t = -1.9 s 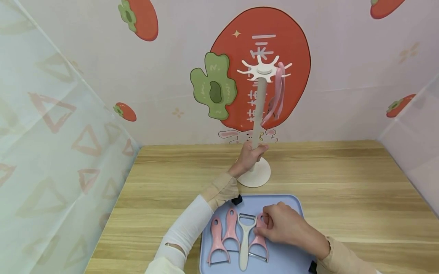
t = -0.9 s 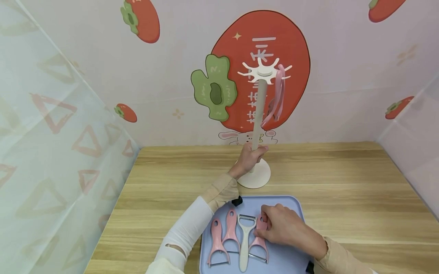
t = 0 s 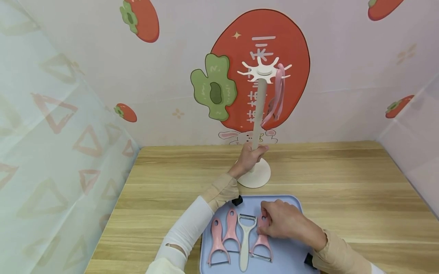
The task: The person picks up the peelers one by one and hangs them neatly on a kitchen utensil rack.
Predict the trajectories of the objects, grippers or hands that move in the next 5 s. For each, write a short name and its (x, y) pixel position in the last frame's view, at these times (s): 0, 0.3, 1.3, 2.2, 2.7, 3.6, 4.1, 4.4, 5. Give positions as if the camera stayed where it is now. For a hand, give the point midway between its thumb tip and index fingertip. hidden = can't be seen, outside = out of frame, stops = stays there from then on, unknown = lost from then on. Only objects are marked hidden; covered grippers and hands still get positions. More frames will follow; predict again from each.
pink peeler: (262, 239) (262, 238) (268, 234) (279, 196) (284, 179) (293, 144) (298, 125) (295, 118) (293, 105)
right hand: (259, 228) (258, 231) (265, 238) (273, 195) (278, 176) (290, 139) (294, 122) (292, 116) (290, 103)

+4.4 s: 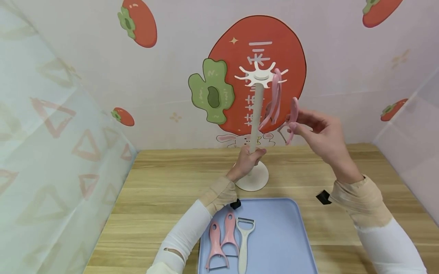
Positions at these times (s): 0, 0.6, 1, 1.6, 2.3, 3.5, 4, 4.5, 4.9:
pink peeler: (292, 121) (290, 108) (291, 99) (290, 89) (286, 77) (279, 84) (278, 86) (277, 88) (277, 90)
right hand: (289, 119) (287, 106) (289, 99) (288, 89) (285, 75) (276, 80) (273, 83) (272, 86) (272, 88)

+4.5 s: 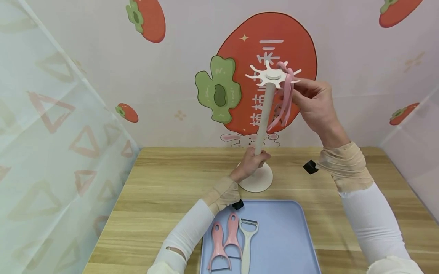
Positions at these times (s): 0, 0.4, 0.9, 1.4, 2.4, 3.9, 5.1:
left hand: (262, 160) (262, 160) (262, 159) (265, 158) (258, 162) (218, 202) (214, 247)
right hand: (282, 86) (282, 88) (284, 92) (289, 106) (252, 138) (247, 144) (247, 145)

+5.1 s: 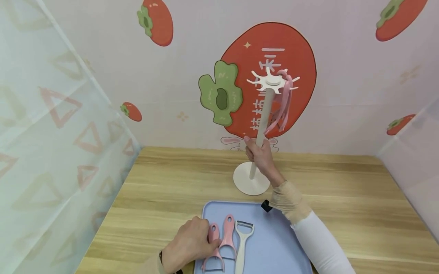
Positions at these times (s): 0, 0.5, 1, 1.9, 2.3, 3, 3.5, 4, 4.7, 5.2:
pink peeler: (214, 247) (215, 246) (213, 246) (214, 232) (217, 202) (226, 144) (230, 112) (233, 98) (239, 88) (246, 86)
left hand: (210, 246) (210, 245) (210, 246) (213, 231) (217, 199) (225, 140) (229, 109) (231, 97) (237, 85) (243, 83)

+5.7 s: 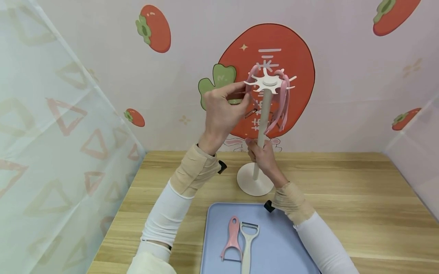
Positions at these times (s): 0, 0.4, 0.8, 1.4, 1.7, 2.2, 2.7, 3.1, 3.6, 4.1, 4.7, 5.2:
pink peeler: (249, 90) (250, 94) (252, 96) (254, 99) stops
left hand: (246, 88) (248, 90) (251, 91) (252, 95) (252, 97) (242, 101) (229, 136) (229, 152) (236, 177) (233, 209) (228, 234) (231, 240)

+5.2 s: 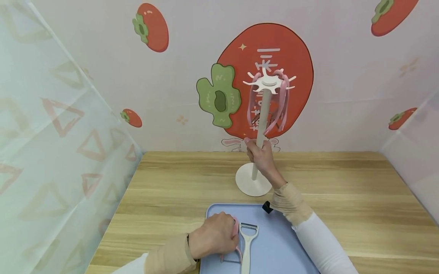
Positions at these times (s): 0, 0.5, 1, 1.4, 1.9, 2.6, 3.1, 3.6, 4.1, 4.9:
pink peeler: (235, 237) (236, 238) (233, 237) (232, 233) (229, 223) (230, 199) (230, 185) (228, 171) (227, 153) (225, 134)
left hand: (230, 241) (231, 242) (227, 237) (225, 235) (224, 224) (236, 192) (234, 179) (229, 167) (225, 150) (223, 131)

